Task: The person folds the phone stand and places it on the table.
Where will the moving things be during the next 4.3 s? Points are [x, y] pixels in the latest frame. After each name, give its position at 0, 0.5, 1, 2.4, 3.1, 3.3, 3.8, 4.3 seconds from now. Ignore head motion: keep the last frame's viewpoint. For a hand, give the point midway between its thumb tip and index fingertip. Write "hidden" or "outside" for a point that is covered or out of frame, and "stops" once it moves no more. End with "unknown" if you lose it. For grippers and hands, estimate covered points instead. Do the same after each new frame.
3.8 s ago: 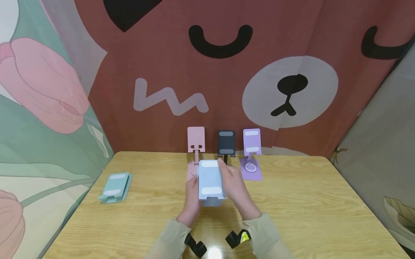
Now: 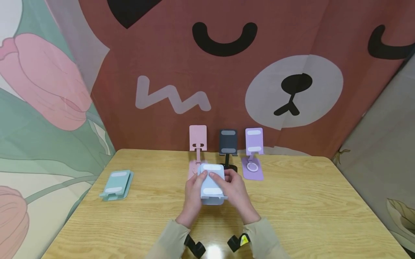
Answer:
light blue phone stand: [213, 183] [213, 185] [213, 186] [214, 187] [214, 184] [213, 183] [205, 182] [191, 184]
left hand: [209, 172] [209, 173] [209, 175] [211, 175] [210, 172] [208, 172] [201, 171] [186, 173]
right hand: [217, 173] [217, 174] [218, 175] [219, 176] [222, 172] [225, 169] [237, 162] [250, 155]

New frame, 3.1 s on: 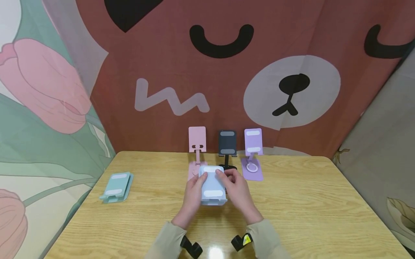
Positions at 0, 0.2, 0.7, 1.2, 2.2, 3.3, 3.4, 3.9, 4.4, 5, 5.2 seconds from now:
light blue phone stand: [213, 185] [212, 184] [205, 183] [190, 185] [158, 189] [153, 190] stops
left hand: [209, 173] [207, 173] [200, 172] [185, 174] [153, 178] [147, 183] [147, 186] [145, 187] [145, 189] [145, 189] [146, 186]
right hand: [221, 172] [224, 170] [236, 162] [249, 155] [263, 147] [260, 143] [259, 143] [259, 143] [261, 143] stops

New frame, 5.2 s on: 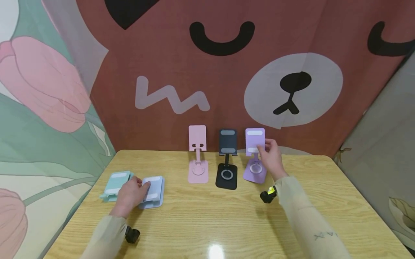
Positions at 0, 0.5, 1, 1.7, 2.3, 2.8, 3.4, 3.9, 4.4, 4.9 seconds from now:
purple phone stand: [255, 155] [256, 156] [254, 157] [249, 152] [243, 150] [237, 150] [228, 155] [222, 158] [218, 162] [216, 165]
left hand: [146, 185] [155, 178] [169, 172] [182, 175] [188, 172] [196, 170] [207, 171] [213, 173] stops
right hand: [264, 143] [266, 143] [263, 142] [258, 136] [252, 132] [246, 131] [237, 136] [231, 140] [226, 143] [223, 146]

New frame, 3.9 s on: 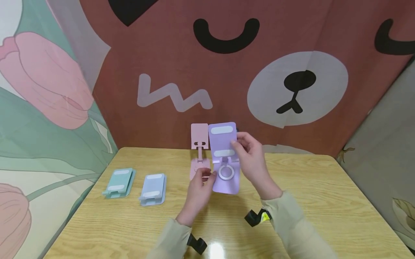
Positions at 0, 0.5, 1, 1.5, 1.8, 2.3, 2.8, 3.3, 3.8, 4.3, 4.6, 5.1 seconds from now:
purple phone stand: [224, 158] [221, 162] [218, 164] [220, 166] [221, 169] [218, 170] [217, 169] [218, 167] [218, 167] [215, 169] [214, 170] [213, 172]
left hand: [215, 172] [217, 172] [215, 174] [214, 174] [215, 172] [213, 174] [211, 172] [211, 168] [212, 169] [212, 169] [211, 167] [208, 166]
right hand: [234, 139] [228, 143] [226, 145] [227, 143] [231, 144] [227, 148] [226, 146] [227, 144] [225, 146] [222, 150] [222, 151] [222, 156]

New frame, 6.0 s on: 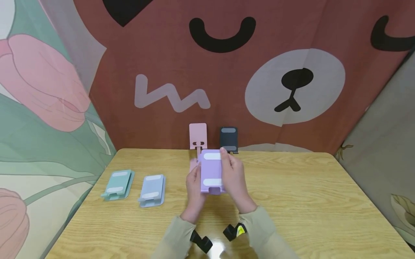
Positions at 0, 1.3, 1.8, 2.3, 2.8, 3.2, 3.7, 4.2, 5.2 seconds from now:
left hand: [206, 165] [216, 163] stops
right hand: [221, 156] [226, 152] [225, 157] [226, 158] [226, 159] [226, 160] [226, 162] stops

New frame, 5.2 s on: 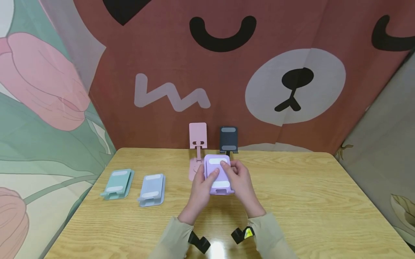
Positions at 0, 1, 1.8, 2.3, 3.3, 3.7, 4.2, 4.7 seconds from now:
purple phone stand: [219, 174] [213, 175] [207, 183] [200, 190] [200, 197] stops
left hand: [217, 165] [213, 167] [207, 174] [199, 182] [197, 191] [194, 192] [194, 195] [194, 188]
right hand: [225, 163] [228, 158] [236, 150] [239, 142] [240, 142] [238, 141] [236, 142] [233, 145]

